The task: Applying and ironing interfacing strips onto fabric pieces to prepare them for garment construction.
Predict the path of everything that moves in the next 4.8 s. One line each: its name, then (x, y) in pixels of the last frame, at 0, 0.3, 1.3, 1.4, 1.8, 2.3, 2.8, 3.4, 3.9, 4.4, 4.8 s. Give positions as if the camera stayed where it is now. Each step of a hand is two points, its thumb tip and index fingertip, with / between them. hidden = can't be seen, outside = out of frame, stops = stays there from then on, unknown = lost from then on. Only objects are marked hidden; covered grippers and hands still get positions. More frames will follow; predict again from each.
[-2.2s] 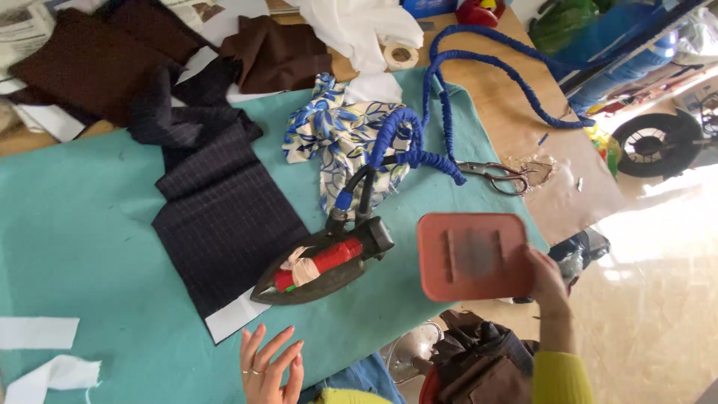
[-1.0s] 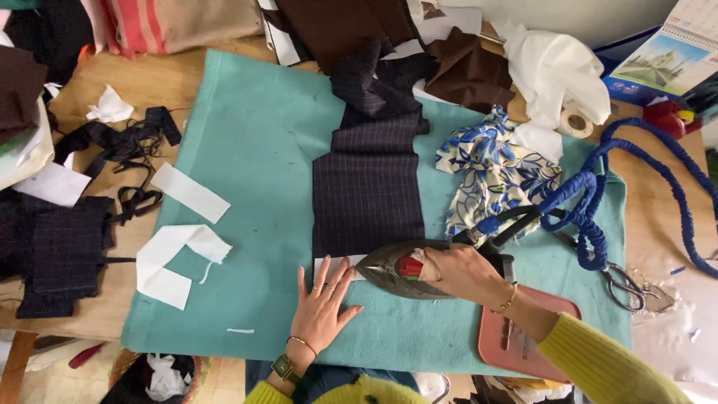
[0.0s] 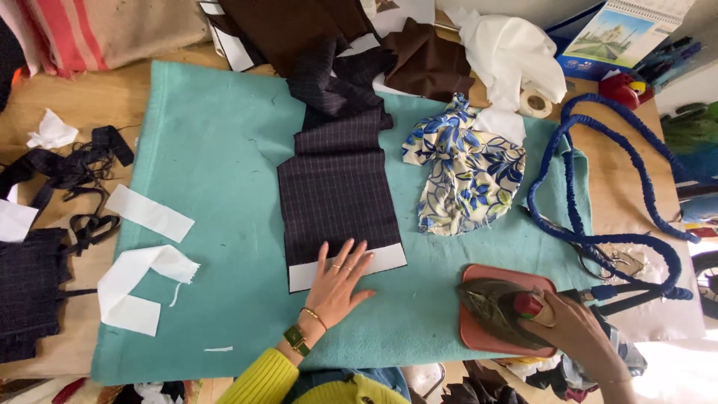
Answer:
steam iron with red handle: (522, 314) (538, 314) stops
dark pinstriped fabric piece: (339, 185) (339, 185) (354, 199) (350, 200) (263, 158) (346, 198) (354, 195) stops
straight white interfacing strip: hidden hidden hidden hidden hidden hidden hidden hidden (202, 291) (295, 281) (335, 298)
twisted white interfacing strip: (137, 269) (137, 269) (137, 269) (137, 269) (137, 269) (137, 269) (137, 269) (185, 256) (148, 308) (204, 311) (250, 302)
left hand: (375, 292)/(372, 252) (328, 284)/(314, 250) (316, 238)/(295, 229) (313, 237)/(301, 234) (257, 237)/(253, 232) (393, 282)/(387, 282) (278, 291)/(278, 280) (174, 263)/(157, 245) (198, 290)/(203, 283) (288, 274)/(281, 283) (331, 289)/(323, 286)
right hand: (527, 321)/(534, 295) (436, 262)/(439, 224) (316, 168)/(318, 176) (327, 158)/(322, 166) (316, 130)/(279, 133) (415, 201)/(392, 200) (413, 241)/(406, 229) (267, 293)/(260, 284) (188, 314)/(199, 255) (330, 287)/(324, 269) (348, 293)/(348, 285)

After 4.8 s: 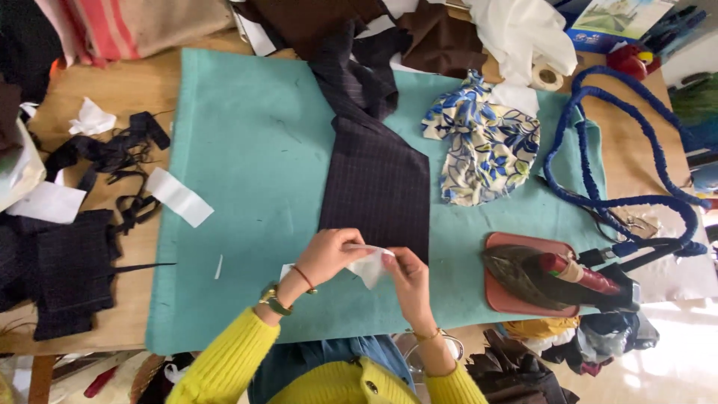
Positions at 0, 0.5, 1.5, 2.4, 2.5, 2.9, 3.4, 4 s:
straight white interfacing strip: (370, 263) (354, 254) (362, 246) (363, 245) (363, 246) (361, 249) (356, 245) (356, 245)
twisted white interfacing strip: (288, 272) (258, 223) (239, 226) stops
large tailor's scissors: (595, 215) (595, 215) (595, 215) (595, 215) (595, 215) (595, 215) (595, 215) (555, 167)
left hand: (368, 253)/(360, 251) (258, 228)/(248, 212) (332, 235)/(329, 232) (327, 239)/(323, 216) (327, 239)/(323, 215) (323, 237)/(322, 220) (363, 282)/(356, 245) (370, 284)/(356, 243)
right hand: (384, 257)/(383, 250) (425, 238)/(412, 244) (433, 252)/(438, 243) (425, 254)/(436, 243) (427, 254)/(437, 243) (447, 244)/(448, 234) (529, 167)/(528, 167) (557, 169)/(557, 166)

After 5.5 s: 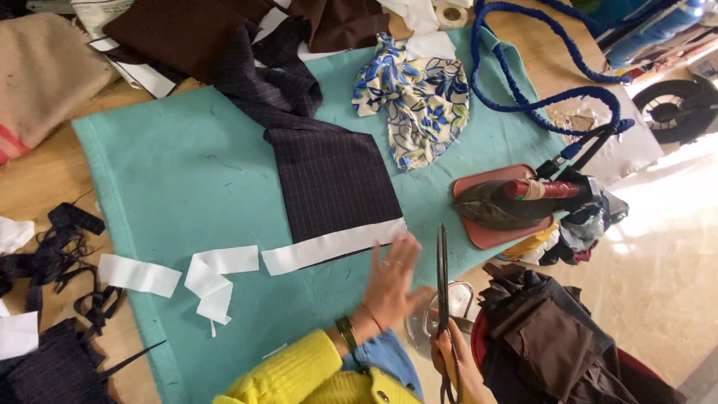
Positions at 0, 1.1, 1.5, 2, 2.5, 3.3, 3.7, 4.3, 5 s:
large tailor's scissors: (444, 309) (430, 304) (423, 298) (457, 238) (413, 149) (399, 118) (409, 134) stops
left hand: (433, 287)/(417, 240) (404, 258)/(395, 225) (404, 259)/(394, 224) (413, 261)/(398, 224) (418, 255)/(403, 223) (322, 286)/(293, 261) (316, 291)/(294, 262) (311, 294)/(294, 262) (343, 286)/(322, 257)
right hand: (439, 331)/(432, 311) (439, 316)/(418, 312) (419, 304)/(411, 304) (451, 245)/(442, 247) (411, 167)/(421, 160) (401, 171)/(401, 150) (366, 281)/(351, 252) (368, 286)/(354, 253) (431, 230)/(433, 226)

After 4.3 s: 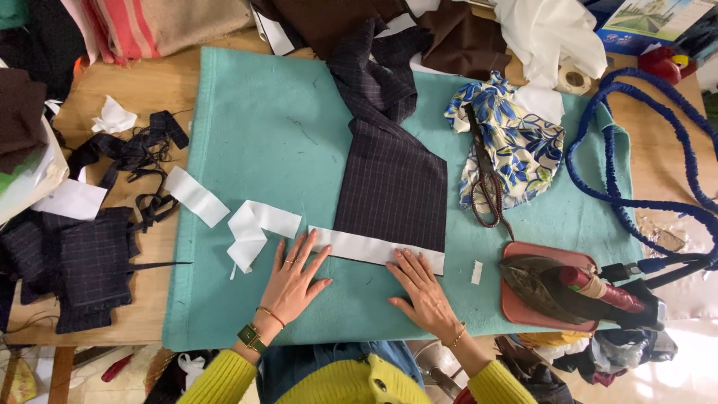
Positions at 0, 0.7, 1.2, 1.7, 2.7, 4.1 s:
large tailor's scissors: (485, 177) (485, 177) (485, 177) (485, 177) (408, 310) (315, 322)
left hand: (332, 280)/(330, 245) (363, 288)/(357, 252) (362, 288)/(357, 251) (310, 250)/(308, 230) (314, 244)/(312, 246) (314, 244)/(312, 244)
right hand: (387, 299)/(388, 262) (468, 276)/(471, 273) (474, 283)/(479, 287) (487, 251)/(480, 243) (415, 354)/(408, 323) (322, 345)/(307, 339)

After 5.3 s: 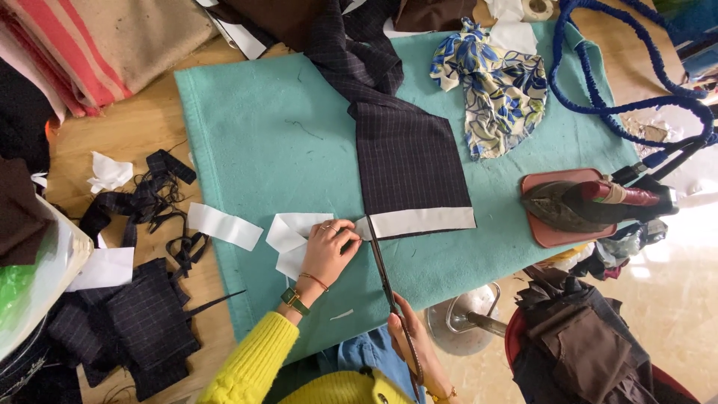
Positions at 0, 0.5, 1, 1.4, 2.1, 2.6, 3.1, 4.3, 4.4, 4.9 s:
large tailor's scissors: (389, 297) (400, 311) (470, 206) (478, 124) (489, 129) (489, 129) (489, 129) (489, 129) (489, 129) (483, 125)
white interfacing end piece: hidden (317, 219) (302, 208) stops
left hand: (357, 239)/(354, 241) (311, 222)/(310, 214) (413, 263)/(403, 229) (428, 253)/(406, 224) (429, 256)/(411, 230) (427, 257)/(412, 230) (427, 259)/(409, 230) (408, 258)/(384, 232) (404, 257)/(380, 231) (402, 255)/(378, 230)
right hand: (391, 314)/(384, 292) (415, 345)/(404, 310) (465, 233)/(476, 207) (478, 141)/(486, 112) (460, 247)/(454, 225) (467, 249)/(460, 228) (471, 244)/(466, 224) (584, 205)/(597, 171) (582, 206)/(589, 176) (499, 137)/(493, 132)

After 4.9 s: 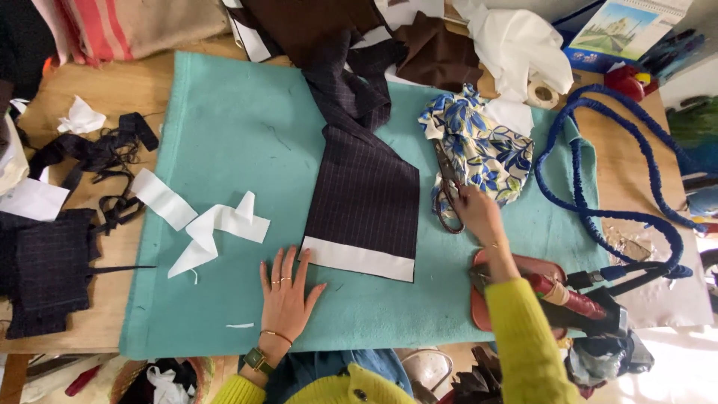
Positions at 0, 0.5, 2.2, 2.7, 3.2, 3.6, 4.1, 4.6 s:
large tailor's scissors: (449, 185) (458, 175) (536, 149) stops
blue floral cloth: (480, 146) (480, 146) hidden outside (365, 379) (390, 375) (374, 319) (362, 300)
left hand: (324, 284)/(307, 251) (326, 284)/(310, 249) (320, 282)/(308, 252) outside/(421, 387) (308, 346)/(317, 338) (301, 390)/(311, 368) (280, 284)/(273, 283) (287, 251)/(280, 244)
right hand: (464, 201)/(461, 195) (463, 200)/(475, 182) unknown

